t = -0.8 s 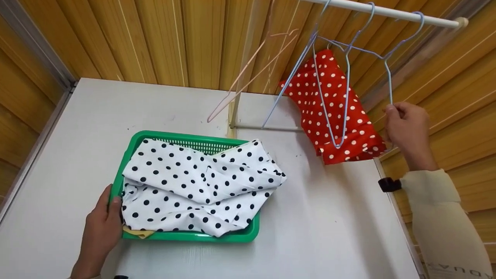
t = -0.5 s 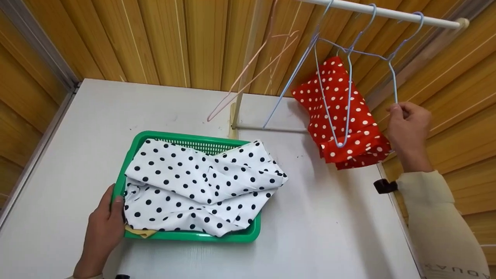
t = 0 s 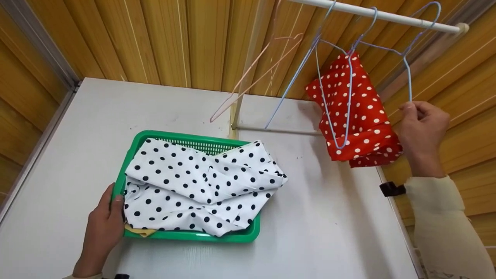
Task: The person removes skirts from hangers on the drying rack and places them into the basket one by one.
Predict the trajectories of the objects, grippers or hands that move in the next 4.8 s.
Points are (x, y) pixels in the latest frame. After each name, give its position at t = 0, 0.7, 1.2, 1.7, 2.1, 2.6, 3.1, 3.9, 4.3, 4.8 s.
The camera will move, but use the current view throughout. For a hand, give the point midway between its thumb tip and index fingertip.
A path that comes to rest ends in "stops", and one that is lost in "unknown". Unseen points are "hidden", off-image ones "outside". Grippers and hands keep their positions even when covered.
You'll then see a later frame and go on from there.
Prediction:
red polka-dot skirt: (353, 115) (352, 131) (353, 142) (348, 157) (342, 162) (343, 164) (344, 160) (338, 163) (337, 173) (332, 173)
blue wire hanger: (404, 57) (413, 69) (412, 81) (407, 97) (404, 100) (404, 99) (398, 99) (397, 104) (406, 102) (402, 104)
left hand: (119, 191) (118, 191) (126, 189) (151, 172) (225, 172) (296, 157) (330, 146) (336, 167) (344, 177) (334, 171)
right hand: (407, 106) (420, 129) (420, 145) (418, 165) (412, 170) (413, 170) (410, 172) (405, 171) (412, 166) (414, 163)

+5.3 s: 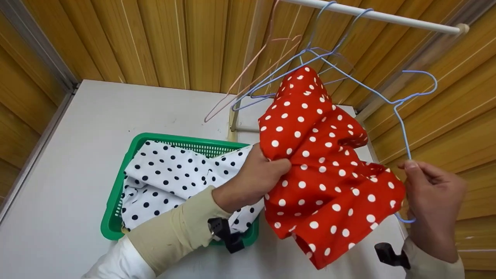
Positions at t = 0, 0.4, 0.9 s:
red polka-dot skirt: (324, 169) (322, 170) (307, 166)
left hand: (301, 157) (282, 150) (258, 143)
right hand: (408, 164) (417, 165) (422, 167)

